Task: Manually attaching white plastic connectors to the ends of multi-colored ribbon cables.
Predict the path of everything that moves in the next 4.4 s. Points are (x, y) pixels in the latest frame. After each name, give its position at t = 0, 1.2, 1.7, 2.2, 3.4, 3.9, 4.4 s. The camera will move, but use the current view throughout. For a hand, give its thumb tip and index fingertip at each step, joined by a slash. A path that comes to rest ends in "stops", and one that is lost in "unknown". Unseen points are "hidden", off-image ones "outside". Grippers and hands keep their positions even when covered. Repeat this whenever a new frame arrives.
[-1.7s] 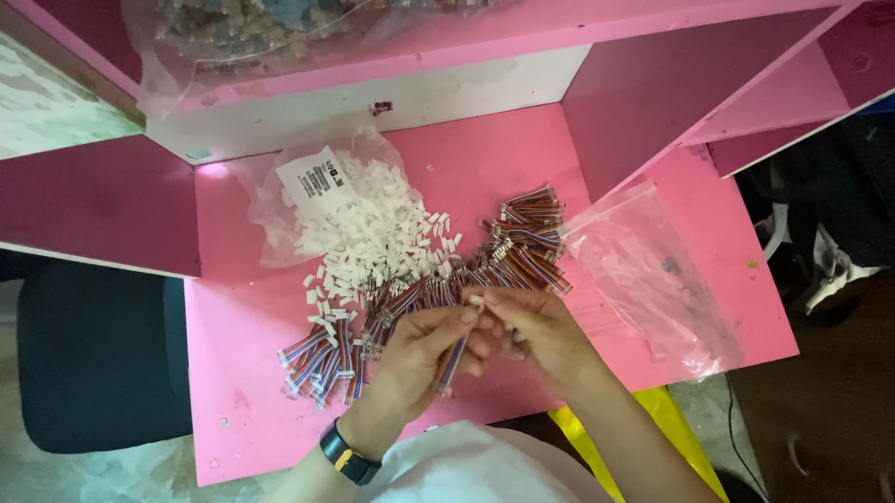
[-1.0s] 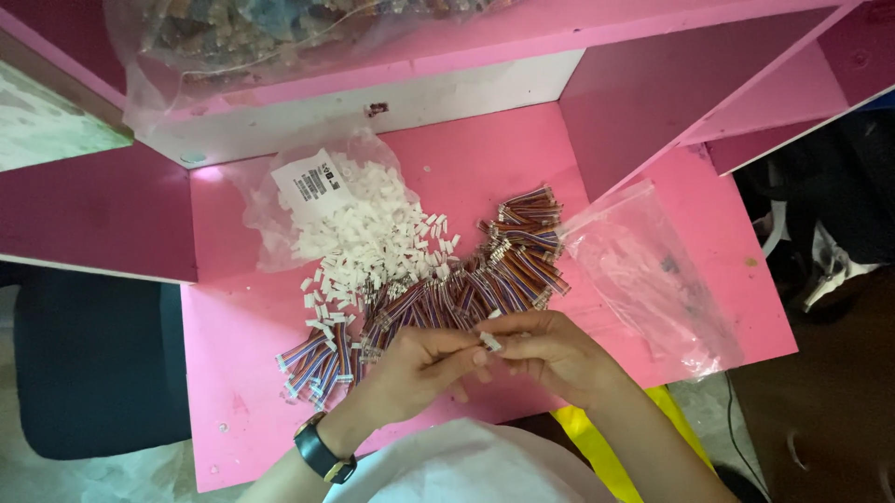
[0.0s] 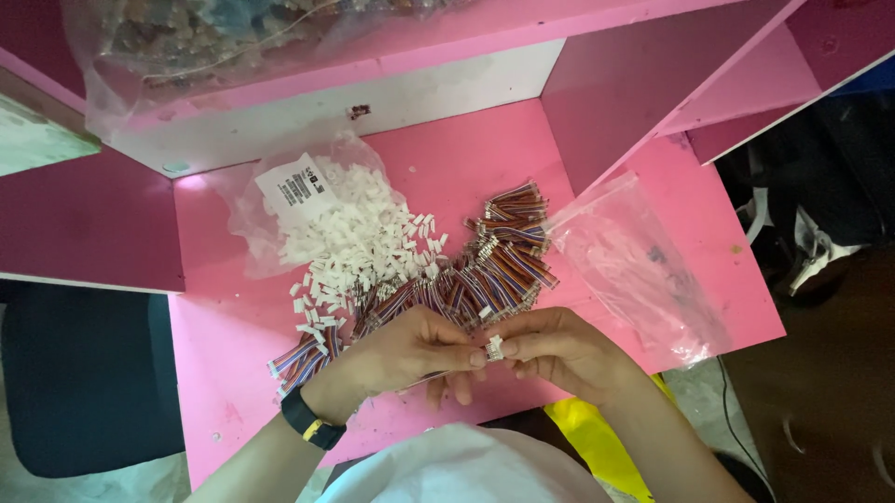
multi-colored ribbon cable: (450, 367) (458, 350) (455, 343) (450, 340) (353, 325) hidden hidden
small white plastic connector: (494, 348) (487, 343) (480, 335) (473, 334) (373, 306) hidden hidden
left hand: (476, 361)/(482, 374) (471, 357)/(476, 366) (461, 357)/(463, 371) (455, 352)/(453, 367) (369, 323)/(373, 317) (374, 376)/(307, 327) (337, 375)/(311, 369)
right hand: (510, 351)/(491, 333) (498, 347)/(489, 329) (487, 348)/(479, 327) (481, 347)/(472, 330) (525, 304)/(515, 294) (547, 301)/(560, 297) (549, 288)/(552, 288)

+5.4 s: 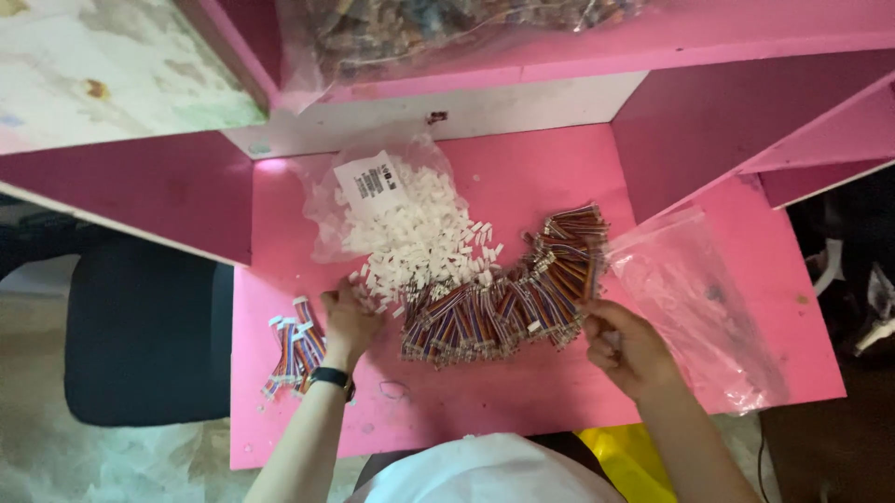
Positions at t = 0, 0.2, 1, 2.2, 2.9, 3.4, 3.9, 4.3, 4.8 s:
multi-colored ribbon cable: (592, 279) (565, 287) (489, 306) (511, 358) (484, 338) (482, 357) (473, 366) stops
small white plastic connector: hidden hidden hidden (526, 316) (505, 300) (523, 336) (522, 345) stops
left hand: (389, 313)/(352, 276) (409, 280)/(390, 254) (494, 292)/(511, 285) (525, 350)/(531, 363) (497, 314)/(510, 312) (512, 350)/(525, 353) (502, 363)/(507, 373) (500, 360)/(506, 370) (498, 353)/(502, 360)
right hand: (592, 306)/(586, 311) (564, 317)/(565, 323) (502, 346)/(505, 362) (532, 318)/(526, 318) (545, 324)/(525, 304) (531, 345)/(505, 324) (534, 345)/(517, 336) stops

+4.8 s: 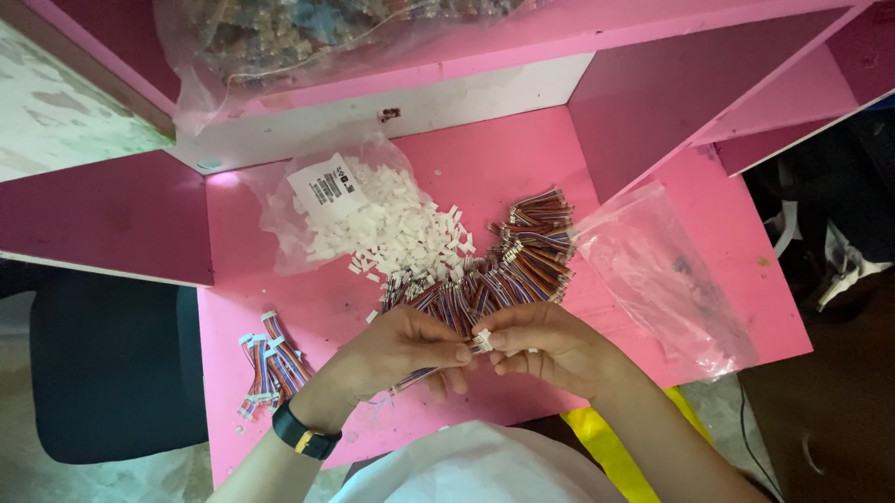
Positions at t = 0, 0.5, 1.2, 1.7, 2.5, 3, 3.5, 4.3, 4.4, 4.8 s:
multi-colored ribbon cable: (434, 367) (447, 355) (448, 353) (453, 349) (465, 340) (463, 345) (459, 338) (438, 331) (429, 331) (302, 344)
small white plastic connector: (482, 341) (483, 336) (484, 340) (475, 343) (482, 327) (483, 329) (478, 326) (456, 323) (447, 323) (384, 328)
left hand: (461, 356)/(468, 361) (468, 354)/(471, 363) (466, 355)/(469, 364) (463, 360)/(457, 383) (458, 335)/(471, 346) (461, 337)/(469, 354) (461, 344)/(459, 374) (439, 336)/(443, 362) (423, 329)/(435, 362) (316, 339)/(301, 320)
right hand: (499, 342)/(484, 327) (497, 338)/(484, 323) (498, 341)/(487, 327) (479, 359)/(472, 344) (495, 334)/(481, 323) (496, 336)/(480, 326) (489, 339)/(478, 321) (463, 333)/(452, 321) (462, 328)/(448, 317) (532, 308)/(544, 309)

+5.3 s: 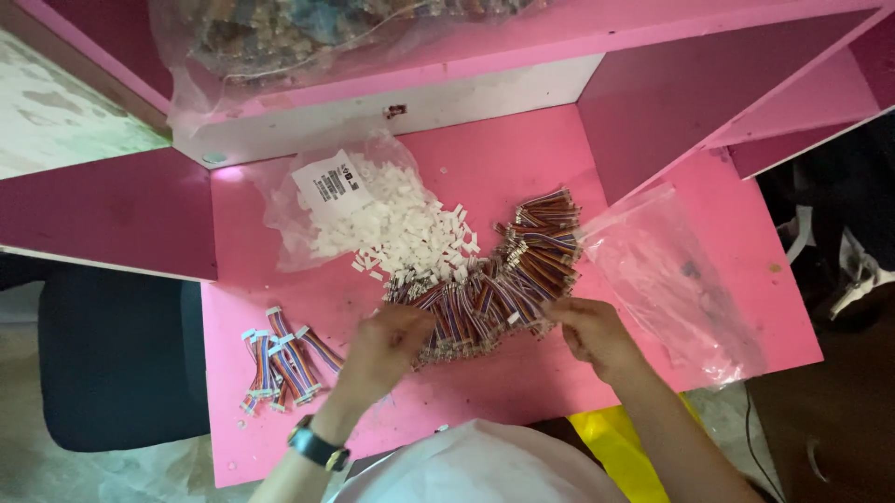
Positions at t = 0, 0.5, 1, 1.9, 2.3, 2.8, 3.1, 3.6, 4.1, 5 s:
multi-colored ribbon cable: (536, 295) (483, 289) (469, 312) (451, 336) (455, 352) (451, 360) (457, 363) (443, 367) (450, 355) (458, 348)
small white plastic connector: hidden hidden hidden (465, 292) (487, 320) (485, 330) (498, 347) (492, 342) stops
left hand: (427, 322)/(439, 320) (486, 313)/(488, 328) (469, 301)/(488, 289) (488, 328)/(503, 330) (475, 338)/(490, 336) (472, 345)/(486, 346) (485, 364)/(500, 357) (473, 357)/(478, 366) (468, 351)/(474, 355) (471, 356)/(477, 362)
right hand: (553, 311)/(553, 320) (501, 334)/(488, 341) (486, 354)/(477, 363) (508, 300)/(496, 306) (506, 314)/(486, 300) (504, 339)/(482, 312) (508, 352)/(481, 331) (506, 342)/(488, 325) (500, 343)/(486, 326) (492, 344)/(487, 337)

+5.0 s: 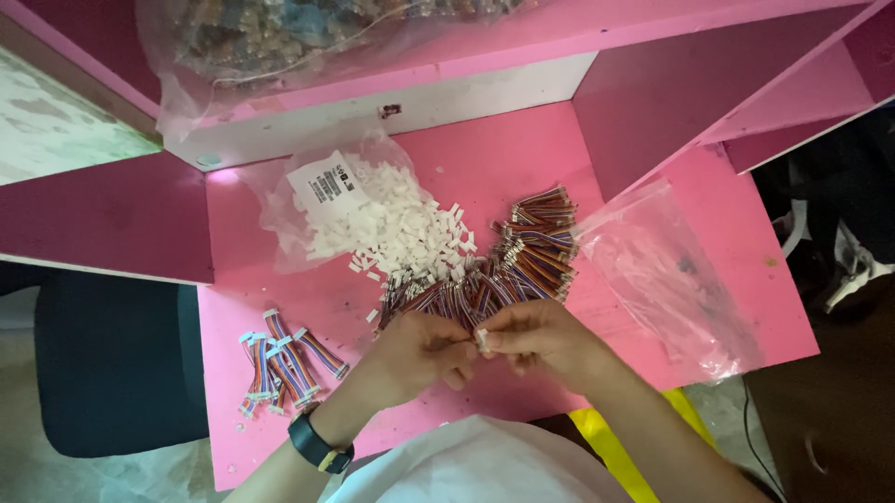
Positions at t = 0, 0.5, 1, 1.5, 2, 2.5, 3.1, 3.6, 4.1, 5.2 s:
multi-colored ribbon cable: (453, 347) (451, 344) (449, 344) (442, 344) (307, 344) stops
multi-colored ribbon cable: hidden hidden hidden hidden hidden (489, 289) (468, 316) (472, 354) (462, 368) (451, 363)
small white plastic connector: (481, 340) (472, 337) (471, 339) (464, 343) (387, 329) (304, 315) stops
left hand: (467, 354)/(473, 361) (455, 353)/(455, 378) (457, 352)/(450, 376) (442, 358)/(443, 366) (313, 342)/(303, 326) (479, 318)/(492, 312) (465, 303)/(485, 297) (481, 337)/(494, 342) (480, 343)/(492, 351) (469, 350)/(483, 348)
right hand: (489, 342)/(483, 336) (478, 350)/(472, 339) (478, 355)/(468, 344) (466, 355)/(458, 345) (547, 299)/(558, 284) (523, 311)/(516, 322) (481, 357)/(468, 369) (495, 298)/(484, 313) (478, 315)/(465, 316) (497, 320)/(480, 309)

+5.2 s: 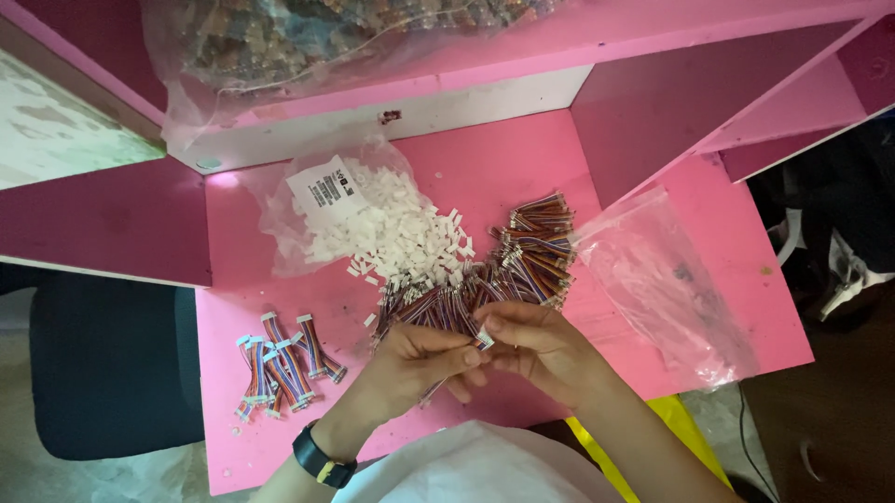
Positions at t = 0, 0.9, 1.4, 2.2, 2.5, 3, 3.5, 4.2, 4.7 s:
multi-colored ribbon cable: (450, 369) (437, 373) (432, 370) (429, 363) (428, 363) (428, 366) (426, 365) (451, 343) (449, 343)
left hand: (469, 357)/(483, 355) (463, 365)/(469, 368) (463, 357)/(466, 367) (464, 352)/(467, 362) (464, 354)/(465, 361) (463, 357)/(464, 360) (459, 356)/(461, 365) (461, 349)/(465, 368) (454, 351)/(453, 377)
right hand: (497, 326)/(480, 315) (497, 349)/(482, 333) (497, 346)/(483, 331) (495, 342)/(481, 327) (498, 341)/(481, 327) (492, 339)/(479, 325) (483, 345)/(472, 329) (478, 350)/(473, 335) (476, 348)/(470, 331)

